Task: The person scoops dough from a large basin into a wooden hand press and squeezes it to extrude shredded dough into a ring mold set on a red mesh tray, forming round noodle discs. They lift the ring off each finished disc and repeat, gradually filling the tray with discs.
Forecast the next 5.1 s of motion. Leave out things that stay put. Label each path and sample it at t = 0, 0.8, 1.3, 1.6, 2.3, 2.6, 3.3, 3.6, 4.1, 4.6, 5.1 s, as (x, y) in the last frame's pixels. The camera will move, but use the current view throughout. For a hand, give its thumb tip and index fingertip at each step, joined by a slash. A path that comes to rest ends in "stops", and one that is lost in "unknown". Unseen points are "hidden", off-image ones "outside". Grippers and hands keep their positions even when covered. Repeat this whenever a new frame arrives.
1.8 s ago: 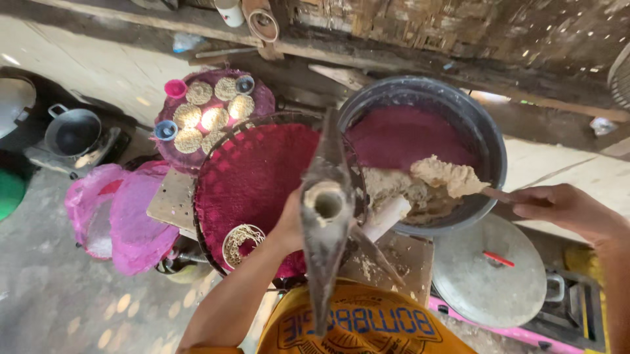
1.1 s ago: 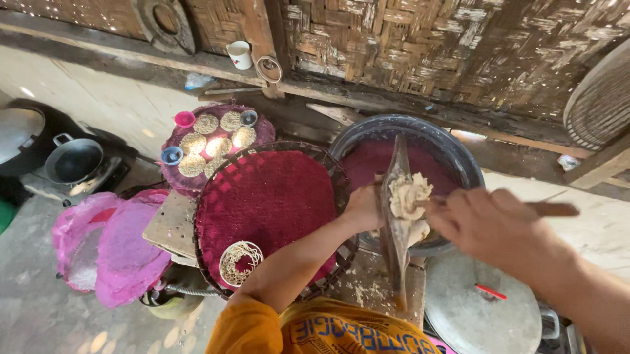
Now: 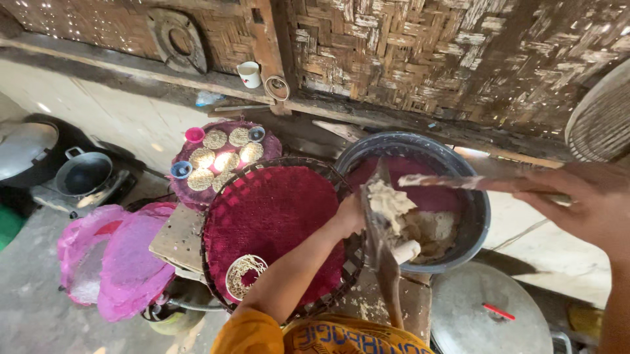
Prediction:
wooden press with metal barrel: (378, 211) (395, 226) (357, 204) (369, 198) (366, 201) (367, 213) (124, 287) (34, 315) outside outside outside
wooden plunger with white piston: (390, 265) (399, 275) (377, 263) (397, 251) (388, 258) (378, 267) (244, 315) (24, 315) outside outside outside
wooden spatula: (482, 184) (482, 211) (469, 212) (425, 224) (432, 218) (416, 241) (452, 253) stops
lump of beige dough: (391, 204) (404, 214) (362, 192) (376, 188) (371, 189) (373, 206) (123, 285) (38, 320) hidden hidden hidden
left hand: (389, 214)/(384, 202) (398, 221)/(394, 203) (372, 206)/(368, 192) (376, 192)/(364, 179) (373, 197)/(366, 181) (360, 209)/(353, 196) (156, 309)/(156, 279) (50, 332)/(43, 299) outside outside outside
right hand: (508, 186)/(527, 179) (492, 218)/(501, 204) (502, 232)/(488, 211) (437, 239)/(445, 225) (437, 232)/(445, 224) (424, 251)/(434, 241) (295, 326)/(248, 312) outside/(52, 256) outside outside outside/(68, 269)

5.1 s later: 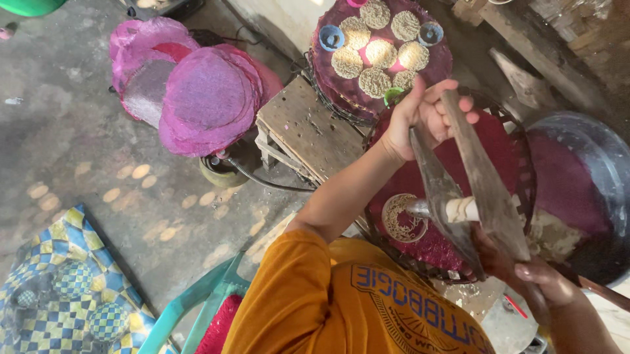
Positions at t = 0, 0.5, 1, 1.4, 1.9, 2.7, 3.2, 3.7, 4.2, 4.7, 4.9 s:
wooden press with metal barrel: (445, 206) (448, 202) (441, 206) (468, 222) (453, 224) (427, 225) (428, 219) (425, 228) (456, 211) (487, 194) (489, 186)
wooden plunger with white piston: (492, 202) (490, 203) (479, 212) (514, 225) (429, 207) (396, 216) (394, 204) (388, 203) (424, 207) (541, 191) (541, 183)
white ring mold: (405, 217) (405, 217) (405, 217) (405, 217) (405, 217) (426, 223) (428, 219) (424, 172) (418, 173) stops
left hand: (415, 76)/(454, 84) (417, 89)/(441, 95) (407, 94)/(434, 102) (428, 99)/(473, 111) (427, 217)/(439, 166) (422, 202)/(435, 167) (424, 198)/(435, 163) (417, 203)/(427, 164) (428, 222)/(432, 175) (458, 25)/(543, 19) (447, 33)/(523, 22)
right hand: (521, 269)/(479, 233) (519, 266)/(491, 243) (495, 270)/(472, 259) (535, 291)/(489, 258) (477, 242)/(487, 199) (486, 229)/(489, 230) (483, 223)/(492, 227) (480, 176)/(486, 180) (481, 185)/(485, 178) (563, 206)/(491, 221) (554, 191)/(497, 216)

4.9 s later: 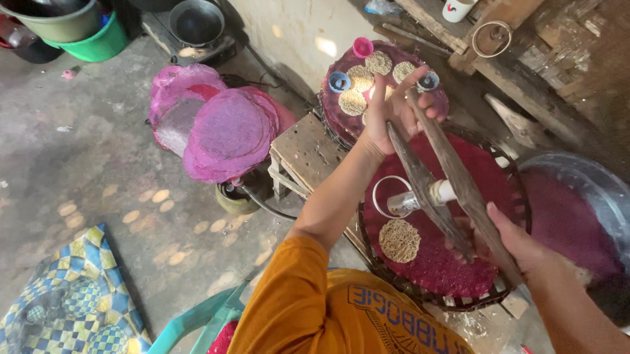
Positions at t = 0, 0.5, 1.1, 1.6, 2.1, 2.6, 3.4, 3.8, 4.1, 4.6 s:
wooden press with metal barrel: (425, 192) (410, 186) (420, 175) (411, 179) (408, 181) hidden hidden hidden hidden hidden
wooden plunger with white piston: (465, 189) (438, 182) (444, 168) (430, 177) (429, 184) (369, 175) (341, 188) (341, 185) (338, 182) (335, 191)
white ring mold: (393, 197) (393, 197) (393, 197) (393, 197) (393, 197) (393, 197) (395, 196) (394, 196) (394, 196) (408, 158)
left hand: (374, 69)/(430, 63) (348, 74)/(392, 68) (373, 62)/(407, 67) (358, 69)/(393, 78) (349, 66)/(398, 66) (387, 183)/(386, 162) (365, 195)/(366, 172) (367, 191)/(368, 168) (363, 189)/(364, 165) (359, 203)/(359, 177)
right hand: (485, 200)/(444, 225) (458, 191)/(433, 222) (473, 188)/(464, 216) (450, 194)/(443, 213) (444, 215)/(436, 223) (432, 184)/(432, 183) (433, 193)/(435, 197) (428, 193)/(435, 196) (427, 193)/(434, 194) (441, 154)/(446, 153)

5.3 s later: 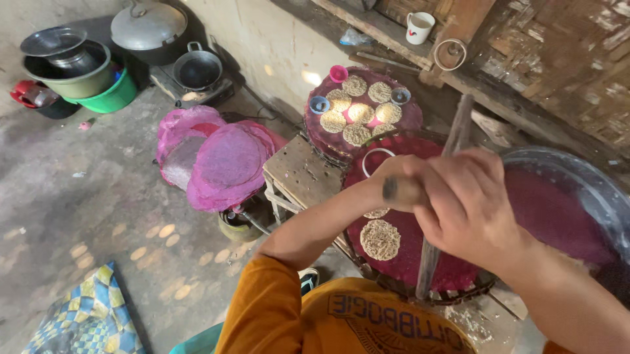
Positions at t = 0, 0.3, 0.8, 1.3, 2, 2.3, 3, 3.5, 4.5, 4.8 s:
wooden press with metal barrel: (443, 192) (522, 254) outside outside outside outside outside outside outside outside
wooden plunger with white piston: (413, 192) outside outside outside outside outside outside outside outside outside
wooden spatula: (598, 311) (598, 311) outside outside outside outside outside outside outside outside
left hand: (431, 203)/(430, 184) (493, 257)/(494, 246) outside outside outside outside outside outside outside outside
right hand: (420, 192)/(431, 172) outside outside outside outside outside outside outside outside outside

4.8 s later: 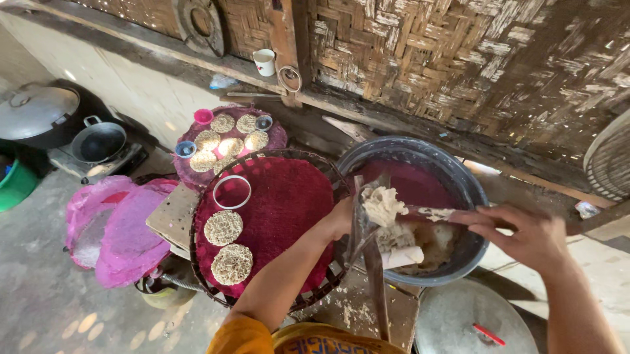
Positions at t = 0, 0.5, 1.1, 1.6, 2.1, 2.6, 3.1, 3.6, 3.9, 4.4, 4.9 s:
wooden press with metal barrel: (368, 214) (389, 228) (378, 217) (381, 222) (381, 210) (384, 212) (374, 212) (216, 211) (145, 256) outside outside
wooden plunger with white piston: (374, 261) (387, 271) (380, 261) (385, 268) (400, 256) (397, 259) (383, 260) (308, 256) (226, 243) (4, 155) outside
wooden spatula: (472, 218) (501, 214) (463, 214) (475, 225) (426, 242) (438, 248) (430, 256) (440, 272) stops
lump of beige dough: (383, 206) (400, 222) (386, 208) (387, 212) (388, 202) (392, 207) (385, 217) (216, 209) (145, 258) outside hidden
left hand: (384, 219)/(386, 206) (380, 234)/(379, 228) (378, 217)/(375, 209) (382, 228)/(379, 216) (385, 214)/(374, 198) (379, 211)/(375, 196) (373, 210)/(368, 201) (230, 222)/(257, 188) (154, 274)/(164, 222) outside outside
right hand: (475, 224)/(485, 206) (452, 227)/(442, 214) (485, 222)/(493, 211) (435, 230)/(414, 214) (427, 251)/(428, 239) (434, 254)/(446, 248) (423, 258)/(433, 247) (361, 272)/(328, 257) (251, 254)/(210, 252) outside/(12, 164) outside

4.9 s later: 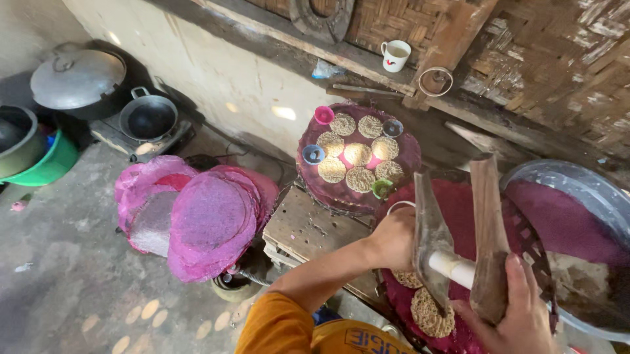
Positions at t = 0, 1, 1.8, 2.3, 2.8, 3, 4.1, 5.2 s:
wooden press with metal barrel: (431, 251) (407, 184) (415, 167) (415, 180) (407, 179) (415, 169) (344, 218) (352, 244)
wooden plunger with white piston: (489, 256) (446, 175) (440, 162) (436, 180) (428, 180) (438, 164) (329, 185) (328, 229)
white ring mold: (402, 212) (402, 212) (402, 212) (402, 212) (402, 212) (402, 212) (409, 203) (492, 293)
left hand: (428, 260)/(435, 239) (374, 80)/(415, 80) (376, 76)/(400, 76) (379, 97)/(399, 101) (374, 95)/(398, 100) (376, 92)/(412, 87) (351, 184)/(350, 173) (358, 232)/(358, 217)
right hand: (456, 304)/(511, 254) (472, 211)/(444, 214) (459, 195)/(444, 205) (458, 215)/(448, 222) (448, 215)/(442, 224) (455, 202)/(442, 208) (427, 203)/(435, 207) (513, 292)/(519, 292)

